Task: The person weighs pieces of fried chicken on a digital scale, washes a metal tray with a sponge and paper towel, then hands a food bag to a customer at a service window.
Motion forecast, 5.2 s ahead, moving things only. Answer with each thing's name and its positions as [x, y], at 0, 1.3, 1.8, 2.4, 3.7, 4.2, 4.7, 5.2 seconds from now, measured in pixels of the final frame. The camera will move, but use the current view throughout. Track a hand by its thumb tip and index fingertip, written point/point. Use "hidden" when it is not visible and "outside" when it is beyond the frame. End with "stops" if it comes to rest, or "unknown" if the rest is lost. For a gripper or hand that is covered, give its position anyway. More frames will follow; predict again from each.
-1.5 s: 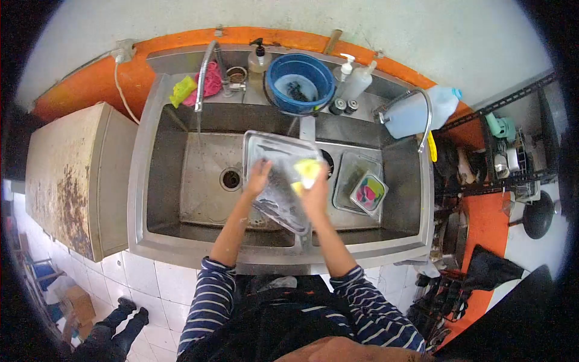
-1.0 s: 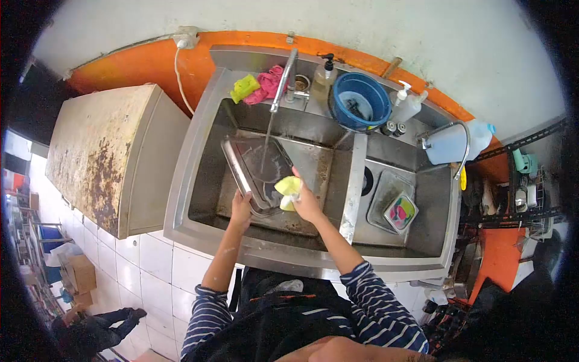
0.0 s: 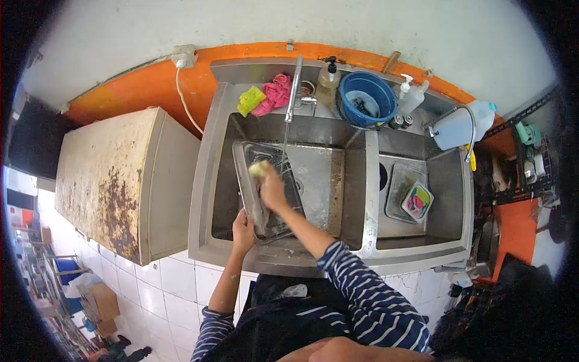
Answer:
rectangular metal tray: [268, 192] [305, 165] [300, 163] [307, 170] [263, 216] [312, 191] [267, 176] [252, 184]
pale yellow sponge: [260, 169] [367, 105] stops
left hand: [253, 216]/[253, 209] [295, 146]/[285, 143] [281, 140]/[269, 138] [296, 183]/[290, 181] [214, 217]/[224, 208] [272, 201]/[277, 202] [257, 218]/[255, 200] [243, 223]/[239, 207]
right hand: [268, 174]/[268, 164] [340, 160]/[339, 155] [331, 214]/[330, 210] [303, 167]/[297, 176] [297, 185]/[304, 173] [351, 187]/[356, 174] [265, 190]/[273, 173] [273, 179]/[277, 185]

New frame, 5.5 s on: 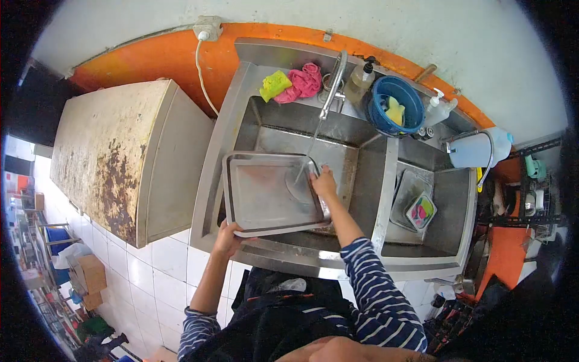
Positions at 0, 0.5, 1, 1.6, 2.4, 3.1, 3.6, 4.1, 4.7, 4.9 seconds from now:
rectangular metal tray: [274, 193] [345, 184] [310, 164] [263, 170] [307, 202] [321, 194] [274, 171] [299, 199] [306, 181] [262, 179]
left hand: [242, 227]/[246, 215] [293, 191]/[292, 196] [272, 176]/[271, 178] [247, 206]/[246, 200] [262, 201]/[254, 196] [278, 150]/[293, 156] [214, 186]/[227, 176] [244, 203]/[251, 205] [259, 171]/[261, 175] [215, 181]/[218, 179]
right hand: [312, 175]/[320, 169] [385, 194]/[389, 189] [341, 171]/[355, 166] [288, 176]/[292, 174] [345, 203]/[344, 199] [354, 230]/[354, 218] [316, 191]/[305, 195] [352, 203]/[345, 208] [351, 194]/[346, 197] [312, 179]/[305, 183]

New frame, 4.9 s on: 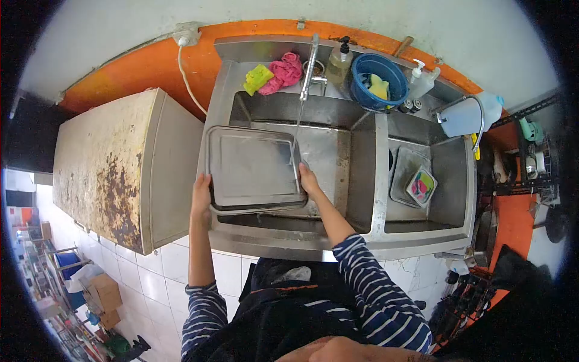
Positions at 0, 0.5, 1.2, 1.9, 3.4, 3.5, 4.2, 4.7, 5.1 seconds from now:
rectangular metal tray: [255, 169] [309, 191] [234, 167] [321, 200] [271, 177] [281, 185] [309, 150] [272, 186] [343, 176]
left hand: [209, 175]/[212, 173] [253, 200]/[260, 200] [191, 194]/[202, 197] [279, 174]/[282, 166] [234, 190]/[235, 181] [241, 191]/[248, 188] [267, 153]/[269, 141] [227, 213]/[226, 206] [303, 155]/[303, 147]
right hand: [304, 163]/[299, 169] [360, 187]/[356, 184] [292, 161]/[288, 168] [367, 189]/[365, 186] [318, 170]/[319, 168] [332, 178]/[331, 172] [339, 182]/[338, 181] [322, 192]/[330, 174] [377, 208]/[388, 201]

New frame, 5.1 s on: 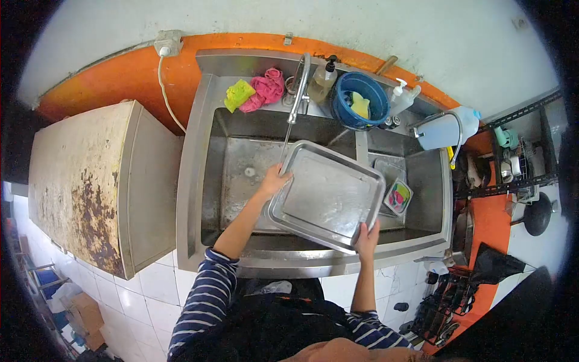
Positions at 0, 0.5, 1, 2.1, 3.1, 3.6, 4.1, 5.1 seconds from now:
rectangular metal tray: [327, 195] [277, 184] [277, 198] [188, 356] outside outside outside hidden
left hand: [287, 175]/[286, 168] [266, 181]/[271, 166] [287, 188]/[297, 168] [187, 354]/[172, 350] outside outside outside unknown
right hand: [361, 224]/[371, 216] [291, 141]/[287, 145] [305, 105]/[304, 115] [298, 269]/[319, 253] outside/[117, 361] [125, 329]/[124, 326] outside unknown

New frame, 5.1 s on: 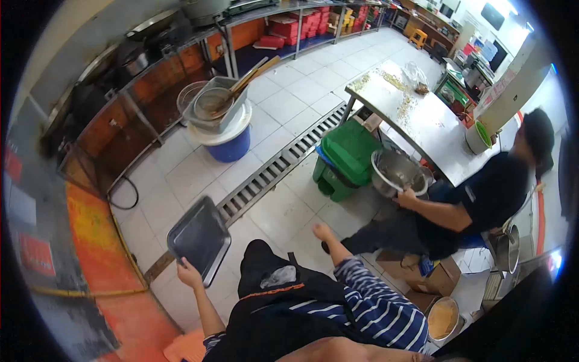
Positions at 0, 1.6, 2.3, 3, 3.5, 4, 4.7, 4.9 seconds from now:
rectangular metal tray: [199, 240] [334, 26] [343, 14] [370, 2] [373, 2] stops
left hand: [185, 258]/[184, 260] [335, 26]/[335, 26] [339, 11]/[339, 11] [365, 1]/[367, 0] [369, 0]/[368, 1] [372, 0]/[372, 1] outside outside/[377, 0]
right hand: [313, 231]/[315, 231] [340, 85]/[340, 88] [377, 14]/[377, 15] [381, 30]/[382, 31] [385, 23]/[384, 24] [395, 24]/[395, 25] [378, 1]/[378, 1] outside

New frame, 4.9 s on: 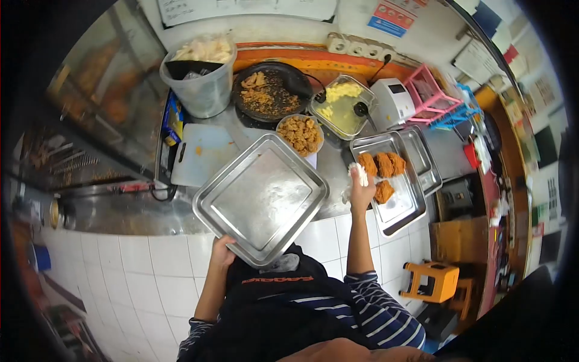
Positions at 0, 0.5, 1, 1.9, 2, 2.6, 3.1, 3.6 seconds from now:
rectangular metal tray: [261, 199] [308, 210] [306, 231] [289, 258] [284, 261] [305, 299] [381, 287] [446, 270]
crumpled white paper towel: [357, 176] [264, 250] [285, 251] [301, 286] [302, 254] [300, 279] [404, 291] [462, 261]
left hand: [231, 239]/[235, 225] [292, 261]/[283, 246] [292, 275]/[286, 261] [275, 288]/[271, 278] [278, 296]/[270, 282] [285, 330]/[283, 321] [352, 309]/[355, 296] [432, 274]/[434, 269]
right hand: [352, 170]/[355, 171] [272, 259]/[257, 248] [289, 253]/[283, 235] [312, 286]/[300, 283] [314, 258]/[305, 250] [314, 280]/[303, 278] [402, 299]/[408, 290] [460, 265]/[467, 262]

